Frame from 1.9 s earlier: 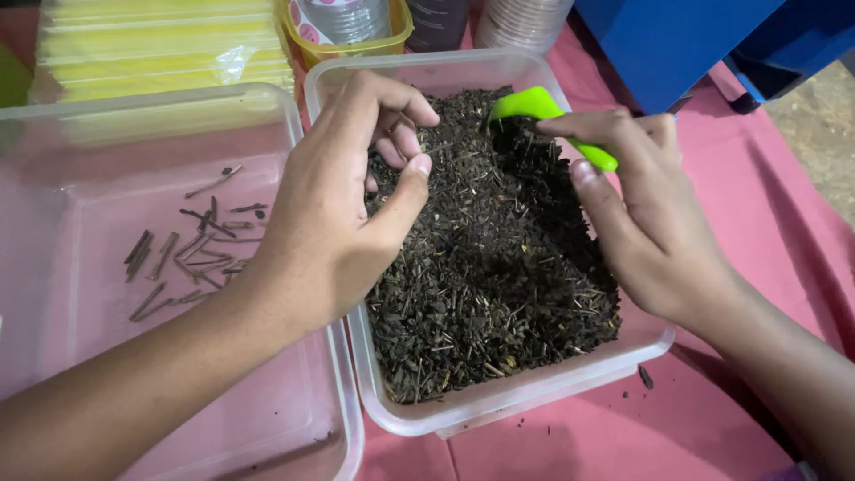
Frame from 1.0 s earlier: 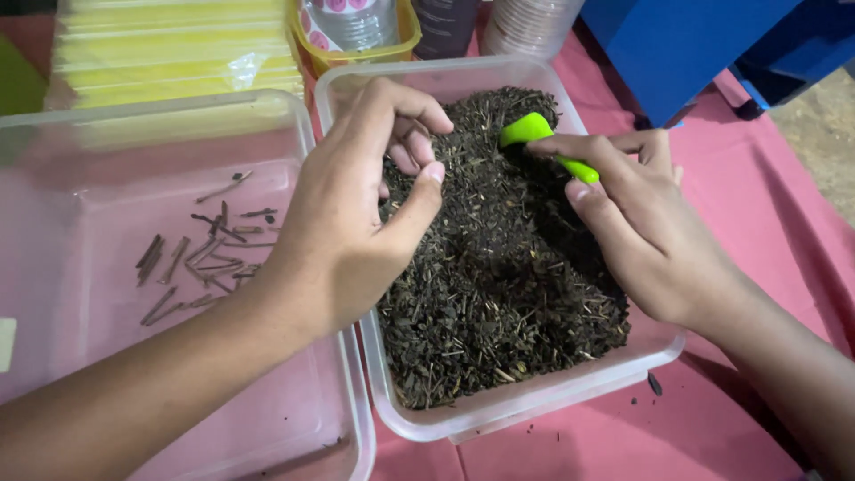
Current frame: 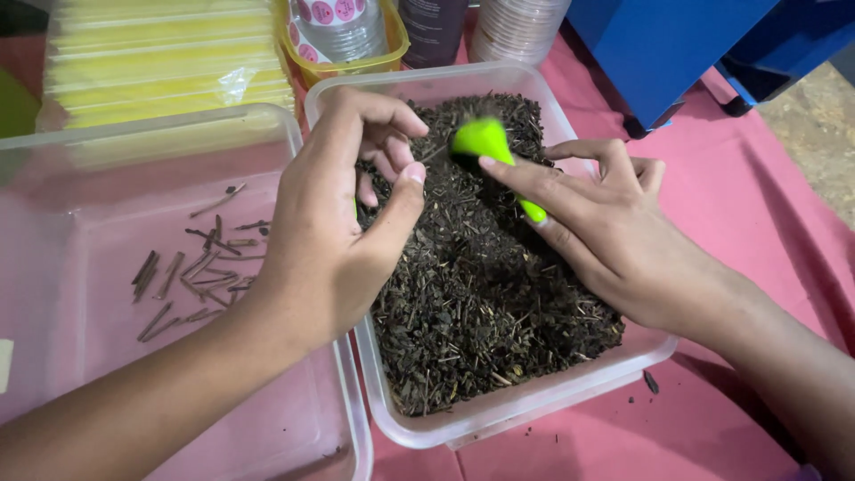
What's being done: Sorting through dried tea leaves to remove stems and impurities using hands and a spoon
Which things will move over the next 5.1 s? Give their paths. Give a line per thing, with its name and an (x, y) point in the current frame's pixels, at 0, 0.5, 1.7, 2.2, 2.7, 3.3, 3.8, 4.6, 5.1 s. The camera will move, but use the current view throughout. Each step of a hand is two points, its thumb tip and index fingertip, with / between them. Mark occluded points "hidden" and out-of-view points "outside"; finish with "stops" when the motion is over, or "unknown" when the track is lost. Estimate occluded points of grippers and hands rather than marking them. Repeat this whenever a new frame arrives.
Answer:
green plastic spoon: (500, 160) (522, 155) (486, 176) (498, 172) (529, 246) (495, 207) (497, 200) (528, 190) (502, 239)
right hand: (541, 217)/(490, 166) (588, 187)/(532, 155) (543, 226)/(479, 203) (547, 217)/(507, 179) (592, 217)/(552, 221) (538, 218)/(510, 194) (545, 202)/(521, 154) (574, 195)/(537, 179) (542, 244)/(516, 218)

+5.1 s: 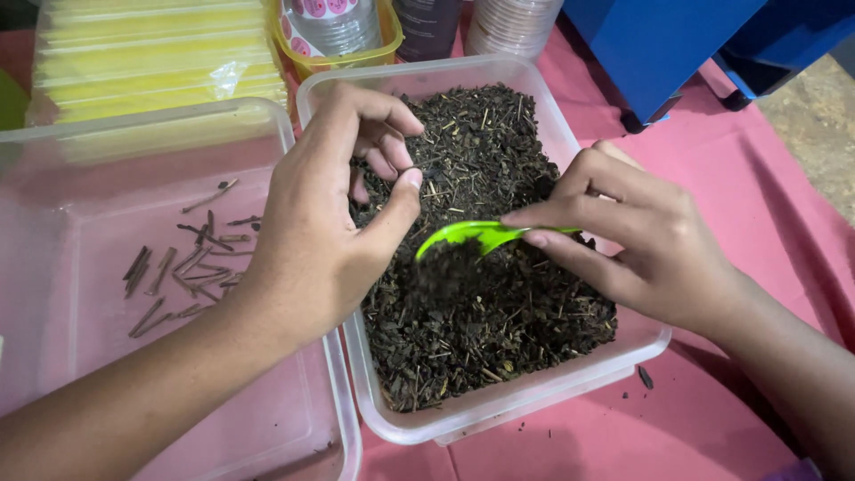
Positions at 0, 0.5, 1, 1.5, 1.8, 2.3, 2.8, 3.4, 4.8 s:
green plastic spoon: (494, 234) (522, 178) (548, 150) (511, 195) (496, 212) (490, 221) (544, 146) (507, 203) (523, 203)
left hand: (408, 181)/(415, 137) (411, 184)/(415, 138) (410, 181)/(417, 140) (414, 192)/(419, 137) (409, 192)/(420, 139) (420, 200)/(422, 143) (422, 189)/(424, 140) (415, 203)/(424, 143) (492, 247)/(508, 244)
right hand: (534, 240)/(508, 213) (550, 202)/(520, 184) (564, 182)/(555, 136) (542, 217)/(506, 187) (540, 245)/(496, 204) (532, 250)/(486, 207) (570, 181)/(548, 140) (546, 221)/(498, 184) (536, 276)/(526, 249)

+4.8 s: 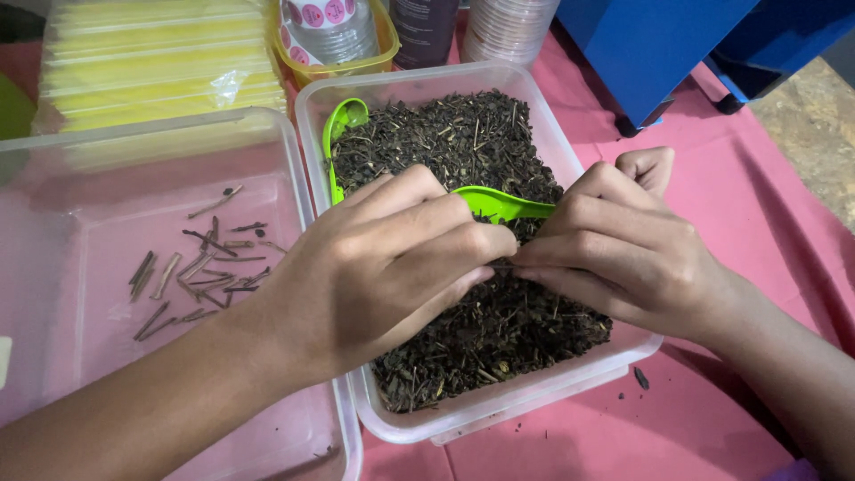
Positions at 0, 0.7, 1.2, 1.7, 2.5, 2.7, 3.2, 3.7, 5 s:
left hand: (483, 250)/(498, 247) (480, 251)/(504, 240) (477, 245)/(495, 215) (480, 253)/(497, 229) (485, 245)/(511, 246) (477, 260)/(497, 240) (239, 274)/(269, 246) (129, 295)/(119, 299) (426, 215)/(410, 178)
right hand: (527, 278)/(517, 252) (529, 266)/(524, 252) (522, 278)/(512, 251) (523, 274)/(510, 251) (516, 278)/(531, 260) (493, 268)/(504, 259) (326, 227)/(325, 216) (255, 209)/(216, 204) (538, 230)/(541, 207)

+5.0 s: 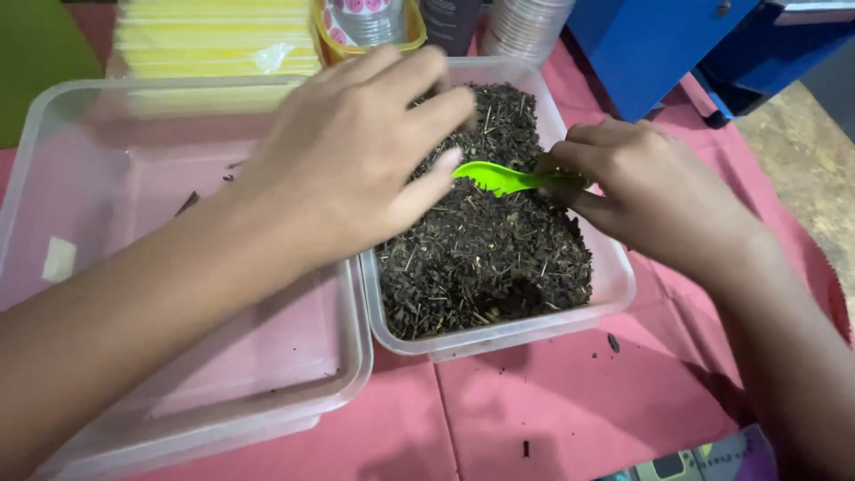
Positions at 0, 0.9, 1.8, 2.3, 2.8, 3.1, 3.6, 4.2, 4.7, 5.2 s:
green plastic spoon: (518, 179) (528, 158) (536, 154) (535, 136) (533, 152) (540, 176) (534, 182) (510, 229) (546, 172) (531, 192)
left hand: (455, 156)/(446, 122) (463, 206)/(451, 200) (477, 158)/(473, 149) (486, 171)/(490, 149) (488, 166)/(488, 149) (487, 166)/(489, 151) (481, 140)/(505, 124) (455, 107)/(468, 99) (455, 121)/(467, 115) (455, 124)/(469, 121)
right hand: (544, 191)/(548, 173) (555, 164)/(536, 147) (567, 157)/(546, 138) (578, 154)/(555, 124) (570, 156)/(548, 143) (571, 173)/(557, 176) (544, 189)/(533, 169) (547, 227)/(524, 206) (564, 200)/(529, 188) (561, 194)/(544, 175)

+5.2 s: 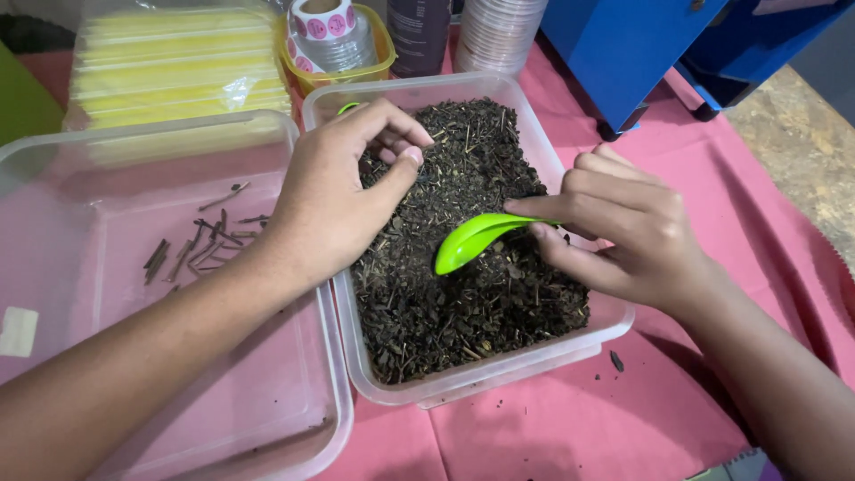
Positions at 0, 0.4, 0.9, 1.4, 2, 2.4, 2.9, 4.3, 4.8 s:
green plastic spoon: (497, 224) (501, 276) (527, 296) (510, 227) (550, 247) (534, 196) (574, 236) (530, 213) (524, 210)
left hand: (413, 156)/(427, 152) (412, 159)/(427, 153) (415, 162)/(429, 156) (426, 175)/(441, 170) (458, 199)/(468, 196) (454, 194)/(463, 186) (447, 192)/(445, 180) (435, 184)/(440, 170) (429, 175)/(440, 151)
right hand: (529, 224)/(510, 204) (522, 278)/(504, 253) (522, 297)/(520, 290) (518, 224)/(578, 248) (550, 256)/(542, 238) (542, 208)/(533, 183) (593, 226)/(570, 232) (538, 217)/(523, 214) (540, 211)/(524, 196)

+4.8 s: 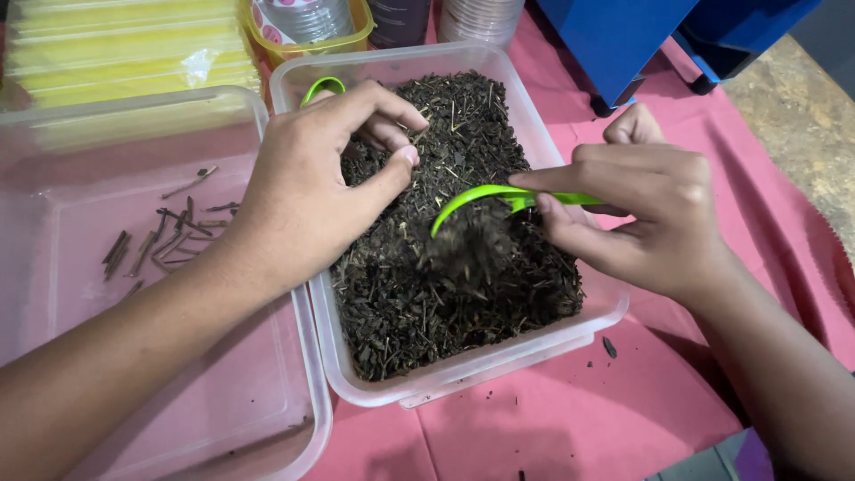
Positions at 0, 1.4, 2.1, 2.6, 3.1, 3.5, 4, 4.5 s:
green plastic spoon: (514, 195) (487, 62) (485, 107) (499, 83) (470, 103) (467, 113) (475, 120) (480, 123)
left hand: (410, 157)/(421, 130) (396, 147)/(405, 133) (396, 146)/(406, 129) (391, 135)/(397, 125) stops
right hand: (531, 196)/(515, 179) (529, 76)/(516, 66) (522, 111)/(479, 95) (540, 98)/(500, 62) (511, 117)/(467, 93) (502, 126)/(461, 101) (494, 124)/(469, 110) (524, 119)/(500, 117)

